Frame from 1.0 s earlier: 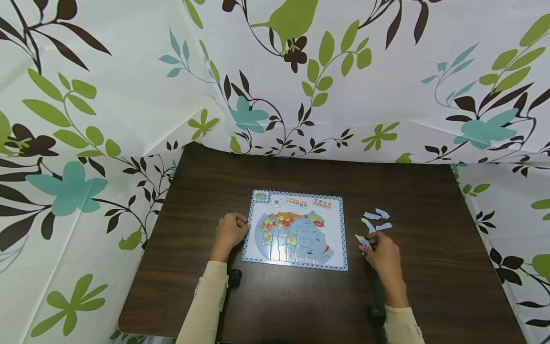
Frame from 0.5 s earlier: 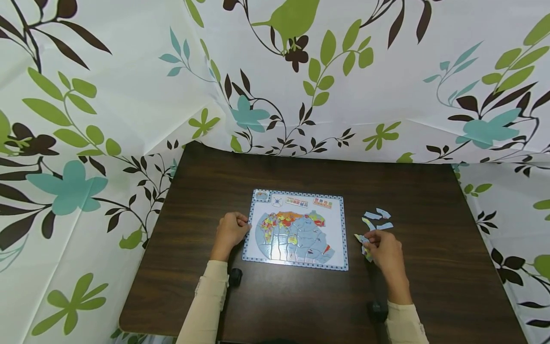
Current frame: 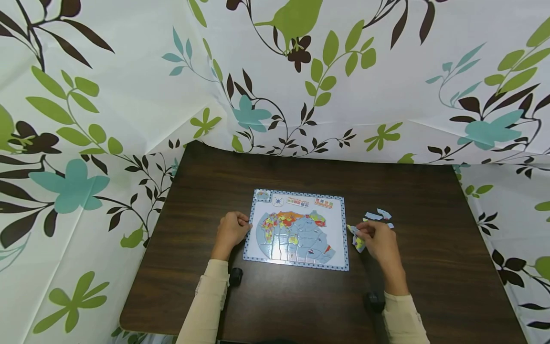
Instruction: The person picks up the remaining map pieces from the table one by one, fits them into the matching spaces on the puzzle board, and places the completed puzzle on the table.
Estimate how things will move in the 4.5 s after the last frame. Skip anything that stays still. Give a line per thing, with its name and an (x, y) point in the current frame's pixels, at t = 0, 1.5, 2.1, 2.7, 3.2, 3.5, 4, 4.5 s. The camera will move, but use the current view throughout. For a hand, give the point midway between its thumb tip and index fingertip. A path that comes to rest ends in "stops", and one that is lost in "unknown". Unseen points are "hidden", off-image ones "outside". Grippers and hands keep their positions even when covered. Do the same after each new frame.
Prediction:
map puzzle piece with yellow and red land: (358, 239) (331, 242) stops
right hand: (359, 233) (330, 231) (329, 232) (330, 232) (340, 227) (346, 223) (358, 222) (367, 222)

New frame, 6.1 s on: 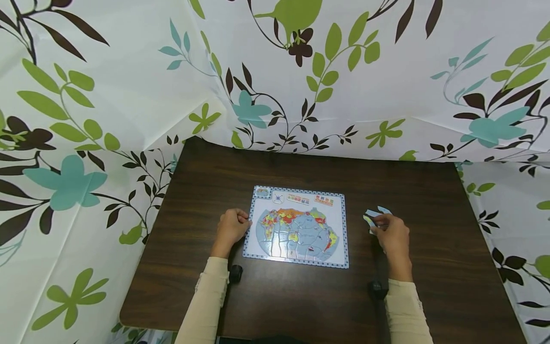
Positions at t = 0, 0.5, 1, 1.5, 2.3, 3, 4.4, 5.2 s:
tapered light blue puzzle piece: (385, 245) (385, 245) (385, 245) (385, 245) (380, 239) (362, 230) (333, 229) (332, 230)
right hand: (377, 226) (394, 223) (387, 240) (388, 244) (382, 236) (364, 228) (334, 225) (333, 227)

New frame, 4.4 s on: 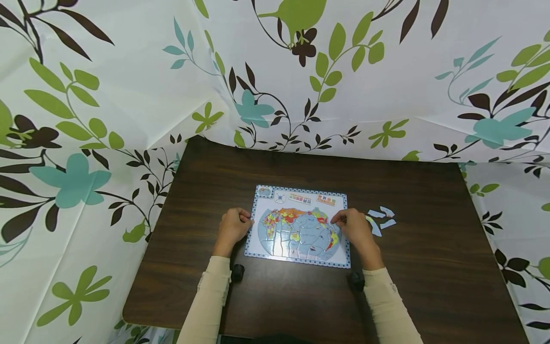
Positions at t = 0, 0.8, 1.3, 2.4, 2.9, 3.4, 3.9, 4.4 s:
right hand: (336, 225) (335, 226) (336, 227) (335, 225) (348, 219) (360, 218) (374, 223) (376, 227)

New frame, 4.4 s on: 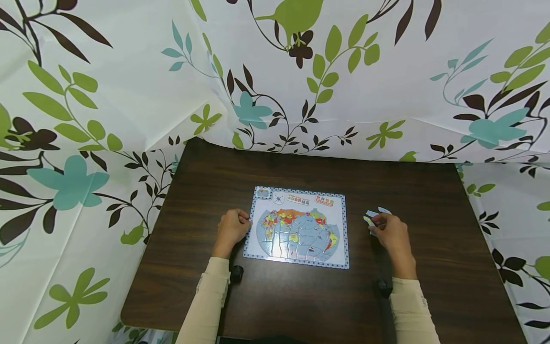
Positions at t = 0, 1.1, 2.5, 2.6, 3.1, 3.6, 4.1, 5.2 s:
curved green and blue puzzle piece: (370, 224) (369, 227) (358, 221) (356, 220) (347, 218) (337, 216) (328, 217) (328, 218)
right hand: (374, 227) (373, 232) (363, 222) (361, 221) (350, 217) (340, 214) (330, 214) (328, 214)

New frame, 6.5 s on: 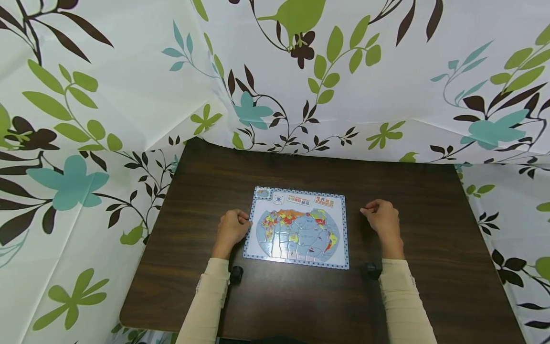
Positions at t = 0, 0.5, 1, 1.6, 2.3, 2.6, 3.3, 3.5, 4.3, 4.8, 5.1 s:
oblong light blue puzzle piece: hidden (382, 226) (383, 226) (384, 223) (374, 219) (367, 216) (348, 213) (343, 212) (322, 210) (309, 209) (301, 207)
right hand: (366, 211) (387, 220) (392, 225) (389, 227) (377, 218) (370, 215) (349, 212) (345, 210) (323, 208) (308, 205) (299, 204)

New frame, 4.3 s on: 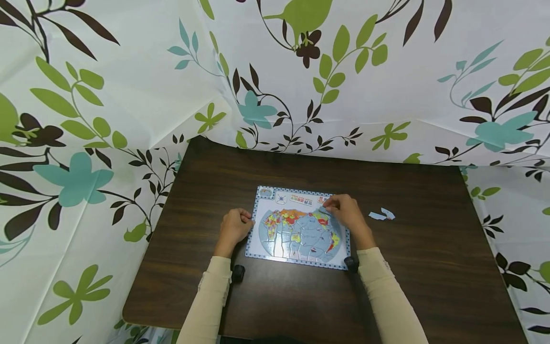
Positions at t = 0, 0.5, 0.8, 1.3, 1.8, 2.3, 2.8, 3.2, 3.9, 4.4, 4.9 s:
oblong light blue puzzle piece: (325, 210) (312, 209) (304, 207) (296, 207) (292, 206) stops
right hand: (326, 208) (311, 205) (302, 204) (294, 204) (290, 204) (286, 205) (286, 207) (294, 204) (330, 197) (368, 205) (378, 211)

